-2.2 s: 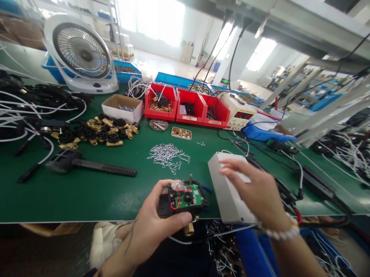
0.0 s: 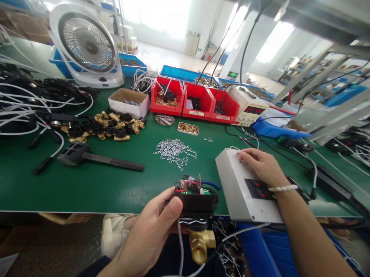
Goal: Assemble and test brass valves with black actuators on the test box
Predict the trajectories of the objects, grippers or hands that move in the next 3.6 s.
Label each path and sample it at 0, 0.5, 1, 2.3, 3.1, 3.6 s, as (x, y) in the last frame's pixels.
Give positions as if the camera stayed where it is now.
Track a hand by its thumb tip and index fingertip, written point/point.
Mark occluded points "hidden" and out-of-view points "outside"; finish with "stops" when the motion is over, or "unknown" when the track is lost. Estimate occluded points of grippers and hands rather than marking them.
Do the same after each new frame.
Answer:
black actuator with brass valve: (197, 205) (195, 202) (196, 201) (179, 197) (182, 197) (175, 190)
left hand: (183, 193)/(197, 193) (182, 190)/(196, 185) (183, 190)/(196, 187) (167, 187)/(190, 190) (164, 182)/(191, 187) (169, 182)/(176, 172)

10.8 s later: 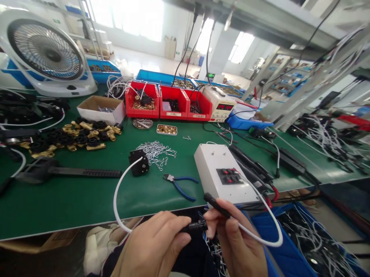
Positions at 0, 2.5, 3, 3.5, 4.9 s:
black actuator with white cable: (139, 162) hidden hidden (153, 209) (150, 207)

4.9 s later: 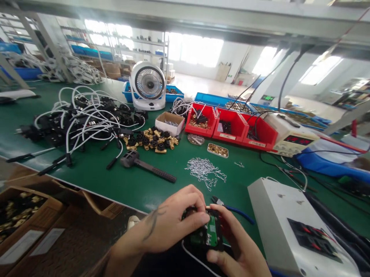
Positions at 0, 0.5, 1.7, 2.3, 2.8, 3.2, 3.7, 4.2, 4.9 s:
black actuator with white cable: (205, 229) (202, 208) (206, 207) (202, 196) (219, 210) (218, 208) (226, 216) (241, 226) (204, 205)
brass valve with black collar: hidden hidden (233, 237) (220, 241) (223, 251) (226, 235) (239, 262) (249, 271) (211, 228)
left hand: (208, 211)/(204, 218) (142, 143)/(139, 138) (216, 209)/(211, 188) (203, 193)/(204, 181) (211, 213)/(217, 185) (227, 240)/(215, 185) (228, 261)/(220, 203) (238, 276)/(233, 211) (206, 230)/(201, 199)
right hand: (205, 244)/(208, 205) (207, 208)/(209, 197) (239, 253)/(230, 219) (235, 254)/(216, 223) (236, 250)/(217, 225) (234, 241)/(222, 219) (270, 232)/(240, 205) (279, 221)/(251, 209) (285, 187)/(288, 187)

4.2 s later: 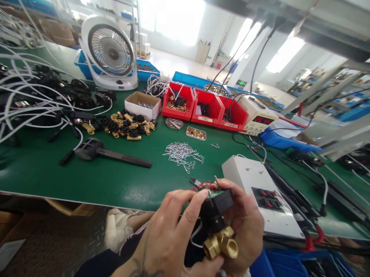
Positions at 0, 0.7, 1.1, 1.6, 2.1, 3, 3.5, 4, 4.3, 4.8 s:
black actuator with white cable: (214, 202) (181, 188) (178, 188) (176, 189) (176, 188) (188, 192) (185, 192) (179, 186) stops
brass valve with black collar: (220, 242) (188, 208) (184, 208) (183, 209) (183, 207) (198, 223) (191, 217) (183, 204) stops
blue-handled cutting pliers: (195, 183) (195, 183) (195, 183) (195, 183) (195, 183) hidden hidden (205, 202) (292, 179) (221, 193)
small metal retaining clip: hidden hidden hidden hidden (187, 159) (185, 180) (183, 202) (181, 191) stops
left hand: (211, 245)/(206, 191) (183, 210)/(178, 182) (180, 209)/(175, 183) (177, 210)/(173, 183) (177, 210)/(174, 181) (191, 225)/(188, 183) (186, 220)/(185, 183) (180, 208)/(179, 177) stops
right hand: (246, 192)/(223, 185) (252, 160)/(254, 160) (232, 160)/(232, 160) (187, 167)/(187, 165) (189, 161)/(186, 160) (200, 195)/(192, 203) (195, 197)/(185, 195) (215, 217)/(206, 198) (273, 171)/(265, 154) (218, 186)/(210, 179)

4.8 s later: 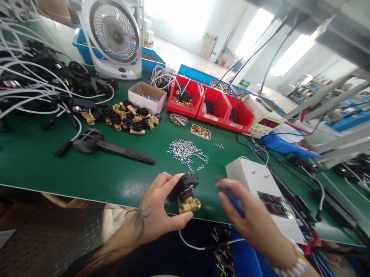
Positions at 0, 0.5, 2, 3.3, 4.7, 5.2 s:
black actuator with white cable: (186, 185) (186, 185) (189, 186) (190, 186) (191, 190) (194, 186)
brass valve with black collar: (189, 205) (189, 205) (191, 208) (193, 207) (203, 213) (197, 207)
blue-handled cutting pliers: (232, 198) (218, 191) (258, 189) (213, 199) (199, 216) (289, 206)
small metal retaining clip: (187, 190) (188, 192) (190, 192) (191, 193) (192, 200) (194, 194)
left hand: (186, 210)/(187, 176) (185, 209)/(188, 177) (187, 213)/(191, 179) (189, 213)/(193, 180) (195, 215)/(195, 182) (192, 212)/(188, 198)
right hand: (229, 190)/(222, 183) (221, 193)/(216, 188) (239, 186)/(237, 183) (224, 197)/(222, 200) (210, 199)/(203, 197) (249, 193)/(248, 189)

